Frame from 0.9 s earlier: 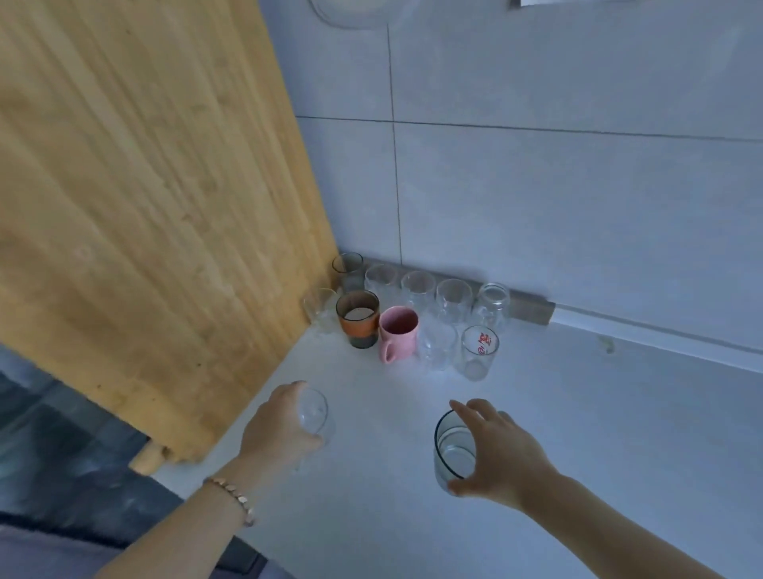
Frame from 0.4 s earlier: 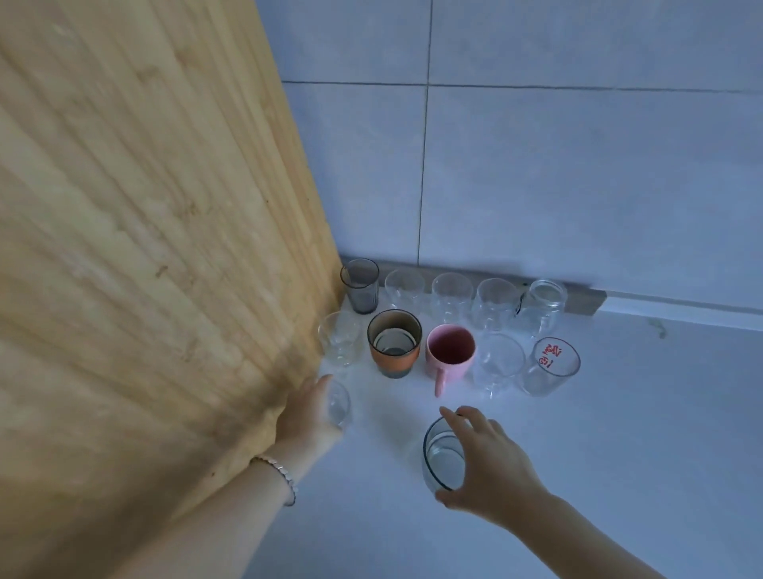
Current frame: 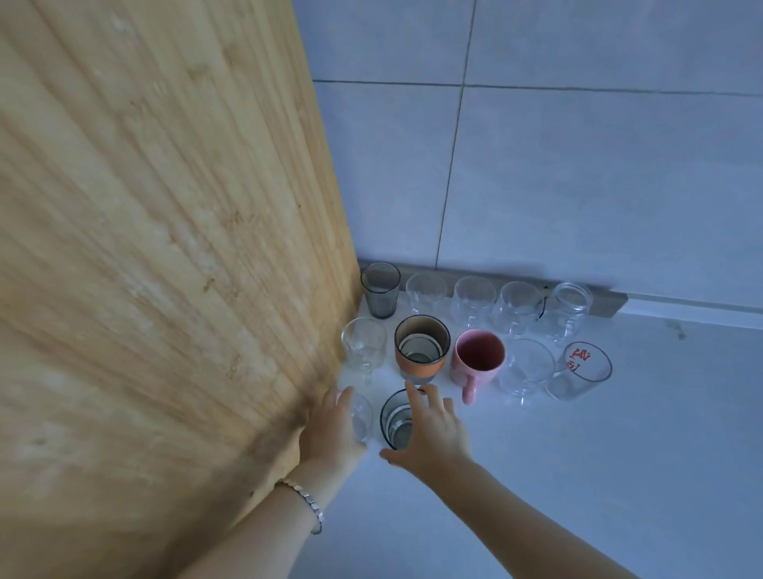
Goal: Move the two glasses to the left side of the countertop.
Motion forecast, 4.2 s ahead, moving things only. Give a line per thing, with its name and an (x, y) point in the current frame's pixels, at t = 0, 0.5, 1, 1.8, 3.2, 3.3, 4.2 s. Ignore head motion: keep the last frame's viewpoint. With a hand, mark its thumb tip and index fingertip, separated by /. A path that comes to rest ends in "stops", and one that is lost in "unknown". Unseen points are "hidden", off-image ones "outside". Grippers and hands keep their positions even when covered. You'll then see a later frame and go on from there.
clear glass mug: (354, 419) (348, 413) (338, 421) stops
left hand: (363, 437)/(352, 385) (362, 439)/(350, 382) (660, 533)/(643, 487) unknown
right hand: (378, 448)/(405, 370) (393, 462)/(428, 386) outside/(703, 553) unknown

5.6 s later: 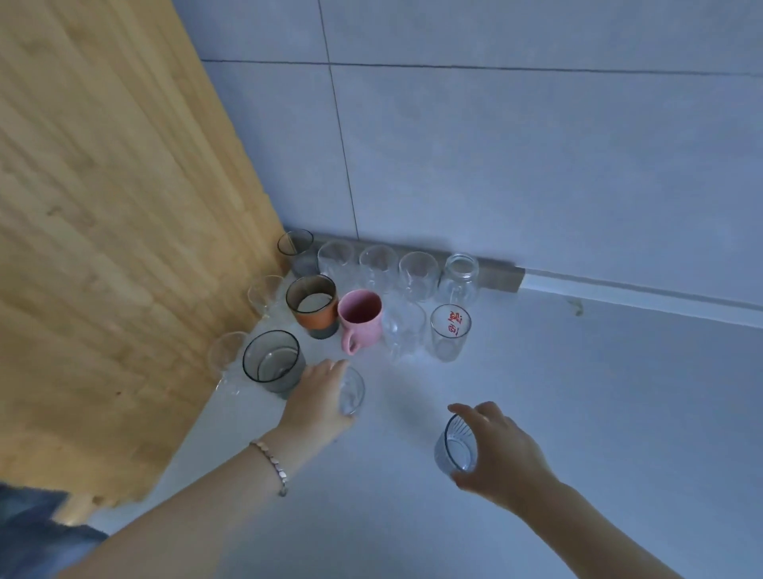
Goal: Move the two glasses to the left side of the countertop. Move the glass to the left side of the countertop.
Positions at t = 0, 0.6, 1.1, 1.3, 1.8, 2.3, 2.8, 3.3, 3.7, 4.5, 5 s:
clear glass mug: (347, 392) (346, 377) (331, 368) stops
ribbed blue-gray tumbler: (457, 445) (379, 379) (385, 384) stops
left hand: (357, 414)/(348, 365) (353, 386)/(345, 318) (382, 380)/(388, 351) (491, 427)/(487, 414) outside unknown
right hand: (446, 465)/(445, 392) (361, 392)/(388, 346) (446, 441)/(457, 417) (564, 520)/(572, 496) unknown

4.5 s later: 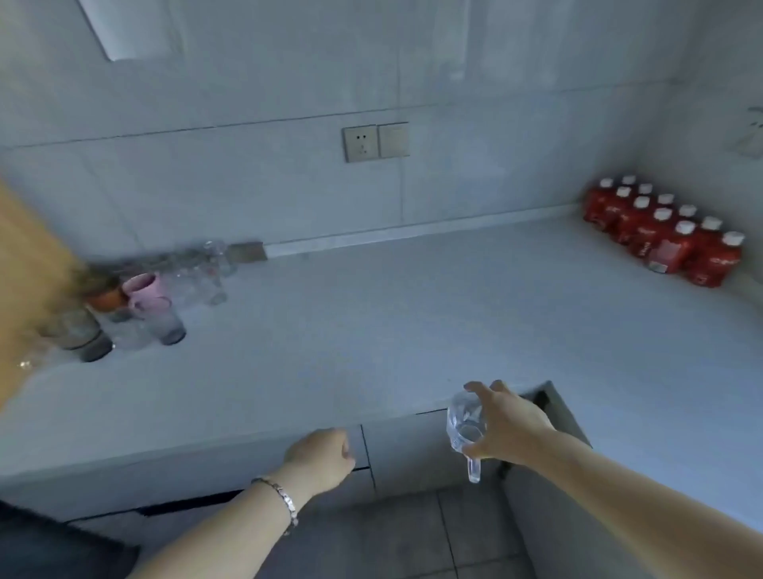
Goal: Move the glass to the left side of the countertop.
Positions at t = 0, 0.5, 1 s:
clear glass mug: (466, 424) (297, 347) (218, 312)
left hand: (351, 455)/(349, 462) (186, 396)/(182, 400) (152, 345)/(147, 348)
right hand: (460, 443)/(459, 383) (286, 364)/(286, 323) (205, 320)/(217, 289)

